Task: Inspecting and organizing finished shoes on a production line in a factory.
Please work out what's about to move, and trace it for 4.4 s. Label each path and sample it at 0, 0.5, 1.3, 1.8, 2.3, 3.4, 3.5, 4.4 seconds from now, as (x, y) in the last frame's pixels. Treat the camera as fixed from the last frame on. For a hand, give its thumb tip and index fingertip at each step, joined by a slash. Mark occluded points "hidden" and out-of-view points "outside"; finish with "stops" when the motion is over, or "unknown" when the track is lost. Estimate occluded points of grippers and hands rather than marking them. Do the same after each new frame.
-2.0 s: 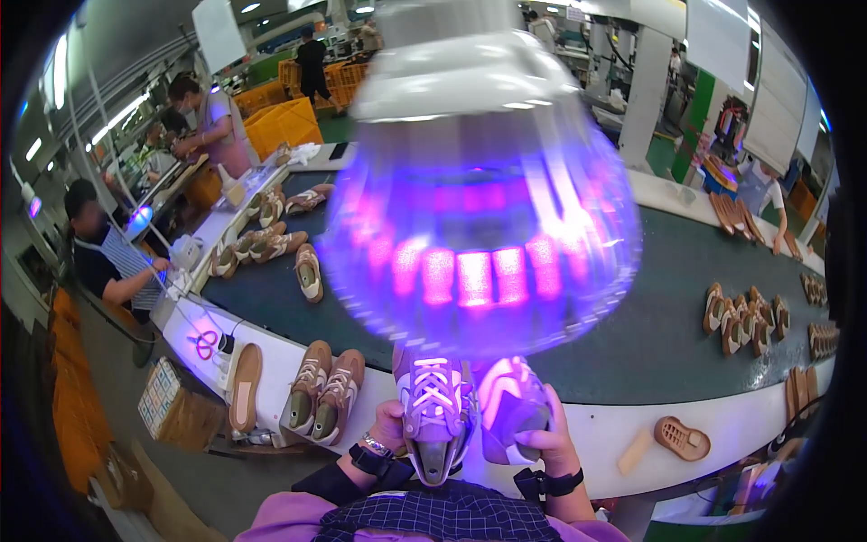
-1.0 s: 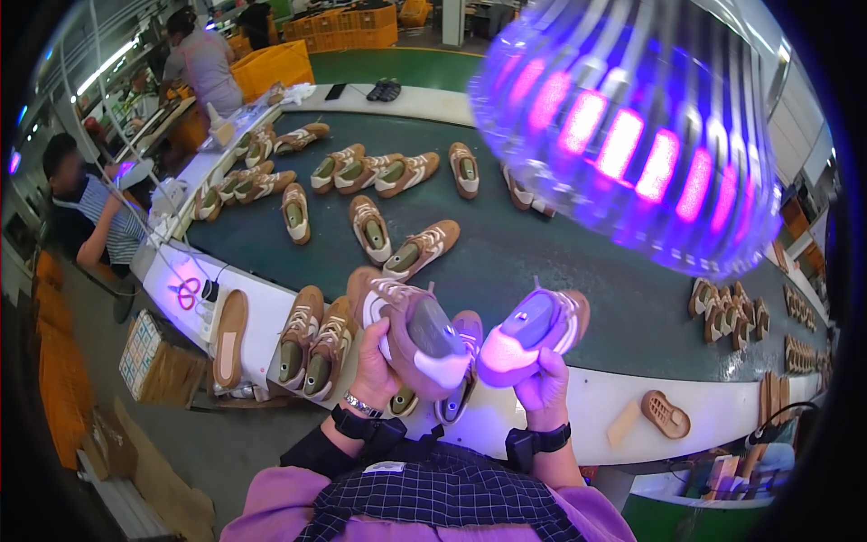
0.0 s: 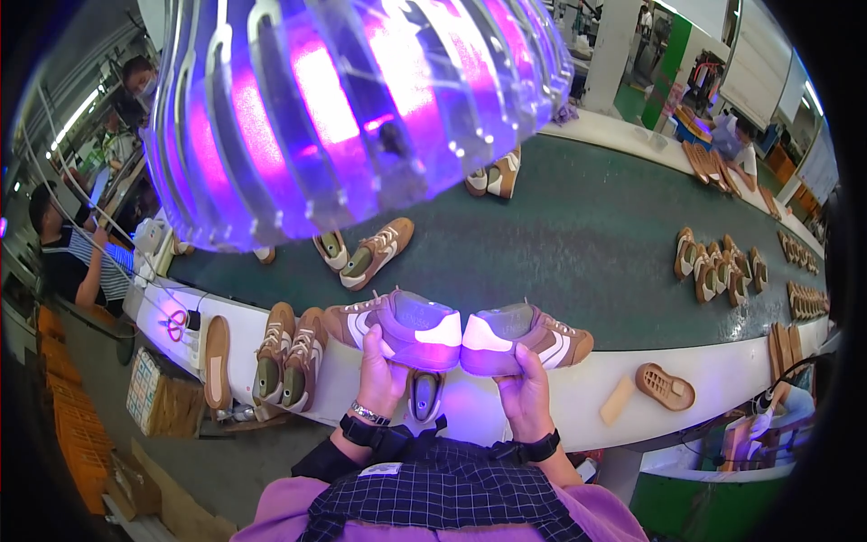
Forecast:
brown sneaker with white stripes: (396, 329) (396, 323) hidden hidden hidden hidden hidden (367, 366)
brown sneaker with white stripes: (526, 340) (532, 342) (532, 344) (530, 340) (530, 339) (551, 338) (549, 339) (546, 378)
right hand: (521, 347)/(510, 331) (518, 352)/(513, 338) (521, 338)/(512, 331) (522, 341)/(512, 331) (524, 341)/(513, 330) (521, 350)/(527, 332) (521, 351)/(526, 333) (495, 392)/(516, 364)

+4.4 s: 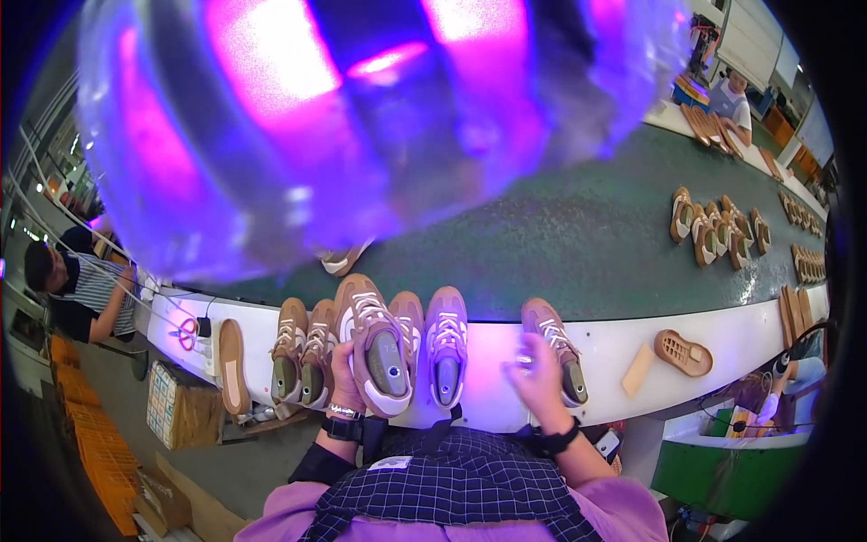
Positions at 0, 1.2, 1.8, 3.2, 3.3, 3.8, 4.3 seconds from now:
brown sneaker with white stripes: (373, 346) (342, 371) stops
brown sneaker with white stripes: (555, 350) (553, 351) (505, 319) (489, 370) (489, 394) (563, 352) (623, 309)
brown sneaker with white stripes: (446, 346) (446, 348) (442, 336) (438, 376) (440, 405) hidden hidden
left hand: (346, 338)/(382, 329) (459, 379)/(428, 357) (429, 372)/(436, 338) (399, 313)/(432, 309) (403, 328)/(432, 320) (385, 286)/(406, 262) (395, 292)/(413, 278)
right hand: (506, 367)/(525, 337) (558, 391)/(575, 364) (521, 386)/(516, 341) (521, 355)/(486, 331) (509, 359)/(484, 339) (570, 300)/(551, 270) (554, 315)/(540, 304)

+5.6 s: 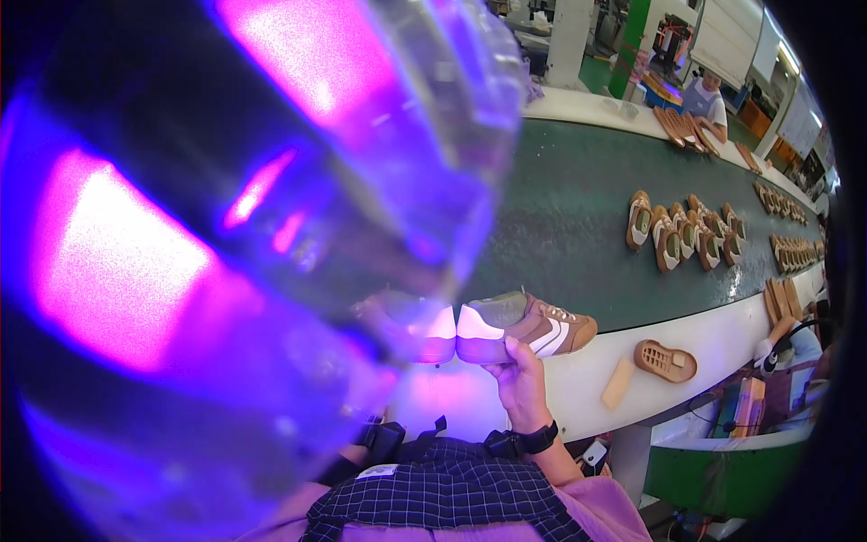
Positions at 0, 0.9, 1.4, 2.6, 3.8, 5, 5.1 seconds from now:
brown sneaker with white stripes: (523, 329) (519, 351) (517, 296) (490, 156) stops
brown sneaker with white stripes: (404, 325) (386, 312) (350, 249) stops
brown sneaker with white stripes: (379, 376) (379, 376) (379, 376) (400, 365) (363, 406) (408, 363) (408, 360)
brown sneaker with white stripes: (638, 220) (638, 220) (638, 220) (616, 235) (425, 405) (582, 356) (579, 354)
left hand: (360, 326)/(376, 311) (364, 292)/(388, 278) (347, 338)/(347, 338) (387, 404)/(375, 383) (355, 410)/(384, 371) (370, 355)/(389, 329) (371, 354)/(389, 327)
right hand: (514, 339)/(499, 330) (526, 369)/(516, 343) (551, 303)/(528, 289) (606, 258)/(624, 258) (473, 411)/(471, 354) (582, 337)/(565, 314) (578, 336)/(560, 317)

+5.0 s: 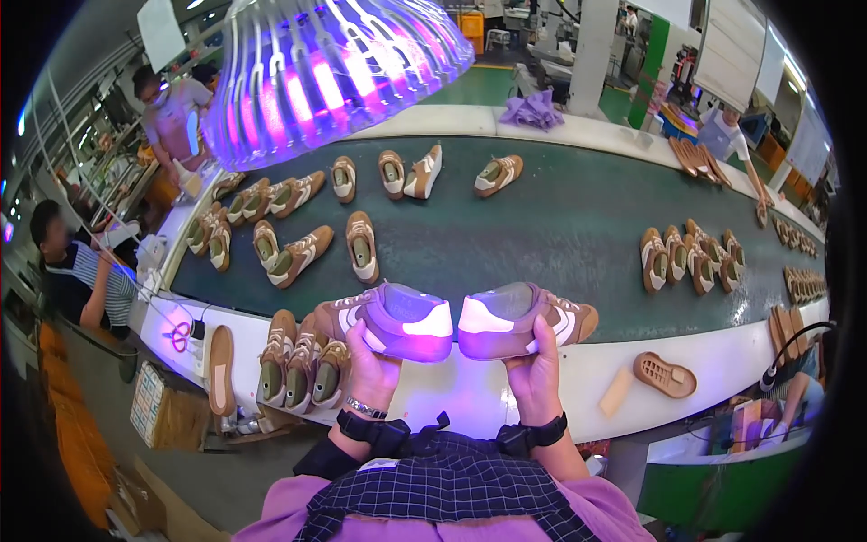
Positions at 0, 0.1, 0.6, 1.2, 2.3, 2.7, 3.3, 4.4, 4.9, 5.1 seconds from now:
brown sneaker with white stripes: (386, 321) (386, 320) (387, 322) (387, 322) (423, 378) stops
brown sneaker with white stripes: (526, 321) (524, 321) (520, 323) (520, 322) (511, 363) (491, 355) (470, 328) (560, 320) (547, 324) (549, 325)
brown sneaker with white stripes: (276, 358) (276, 358) (276, 358) (276, 358) (276, 358) (289, 356) (302, 329) (418, 312) (411, 320) (413, 321)
left hand: (358, 318)/(378, 301) (359, 317)/(378, 299) (362, 320)/(381, 305) (363, 321)/(382, 304) (376, 374)/(383, 374) (291, 381)/(273, 362) (284, 385)/(289, 336) (412, 311)/(420, 293) (406, 318)/(414, 303) (408, 319)/(416, 304)
right hand: (541, 321)/(531, 303) (538, 321)/(527, 306) (533, 323)/(523, 310) (532, 325)/(522, 312) (533, 350)/(509, 346) (515, 345)/(491, 342) (503, 340)/(463, 338) (574, 325)/(567, 303) (556, 325)/(548, 309) (558, 325)/(549, 310)

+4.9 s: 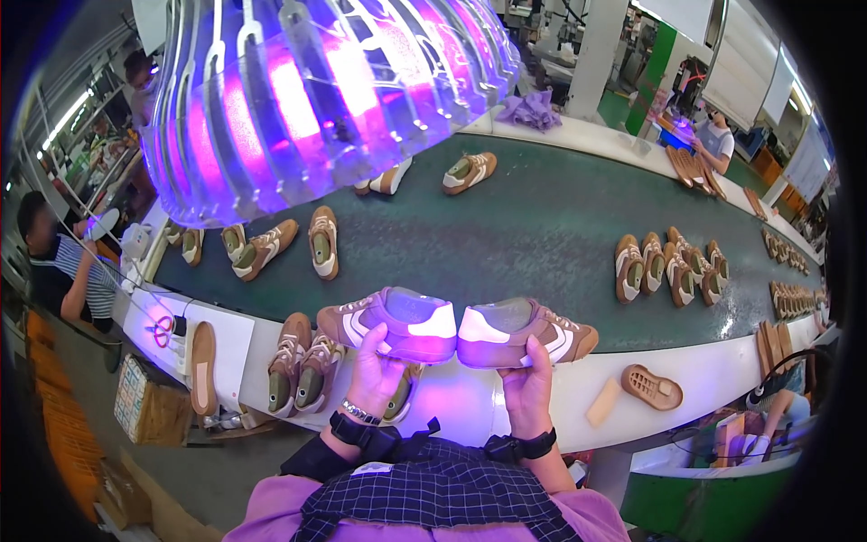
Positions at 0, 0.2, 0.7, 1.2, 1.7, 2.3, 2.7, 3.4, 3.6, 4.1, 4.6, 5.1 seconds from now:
brown sneaker with white stripes: (526, 335) (528, 335) (523, 335) (527, 339) (519, 345) (521, 324) (509, 187) stops
brown sneaker with white stripes: (389, 325) (390, 326) (391, 326) (389, 329) (391, 323) (352, 265) stops
brown sneaker with white stripes: (629, 267) (629, 267) (629, 267) (629, 267) (629, 267) (629, 267) (629, 267) (589, 279) (513, 307) (509, 287) (487, 328) (391, 360)
brown sneaker with white stripes: (653, 262) (653, 262) (653, 262) (653, 262) (653, 262) (653, 262) (653, 262) (653, 262) (653, 262) (646, 272) (569, 315) (460, 358)
left hand: (382, 326)/(391, 310) (384, 327)/(393, 311) (388, 326)/(397, 312) (389, 329)/(393, 313) (384, 316)/(390, 300) (377, 371)/(373, 359) (402, 395)/(394, 376) (508, 331)/(497, 312) (515, 315)/(512, 309) (510, 298)/(514, 292) (475, 353)/(502, 318) (364, 361)/(394, 344)
right hand: (534, 340)/(527, 321) (536, 340)/(528, 322) (534, 336)/(524, 322) (532, 343)/(526, 328) (534, 345)/(530, 327) (552, 313)/(531, 303) (538, 220)/(537, 226) (589, 305)/(584, 301) (580, 311)/(565, 307) (640, 283)/(653, 286) (581, 357)/(569, 328) (507, 354)/(476, 342)

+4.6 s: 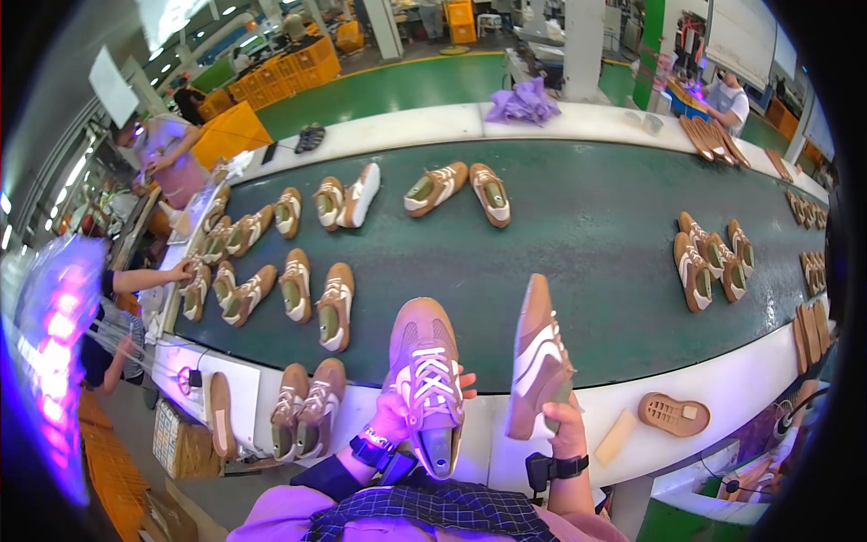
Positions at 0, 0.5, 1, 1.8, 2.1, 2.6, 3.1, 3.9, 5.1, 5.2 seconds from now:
brown sneaker with white stripes: (427, 385) (341, 412) (330, 409) (340, 396) (342, 396) (345, 397) (354, 399) (392, 310) (367, 315) (360, 320)
brown sneaker with white stripes: (539, 358) (400, 412) (441, 384) (487, 385) (489, 385) (493, 386) (504, 386) (536, 292) (510, 186) (510, 186)
brown sneaker with white stripes: (692, 271) (692, 271) (692, 271) (692, 271) (692, 271) (692, 271) (692, 271) (692, 271) (679, 276) (678, 283)
left hand: (411, 413)/(456, 367) (320, 412)/(345, 396) (308, 432)/(331, 393) (318, 400)/(337, 382) (320, 401)/(340, 383) (325, 402)/(343, 385) (326, 396)/(342, 383) (400, 447)/(382, 417) (383, 369)/(347, 335) (369, 374)/(342, 357)
right hand: (549, 408)/(544, 368) (432, 421)/(413, 401) (448, 410)/(426, 390) (474, 411)/(468, 389) (472, 412)/(466, 390) (474, 412)/(467, 396) (484, 419)/(483, 394) (568, 292)/(545, 281) (676, 297)/(686, 296) (673, 303)/(683, 304)

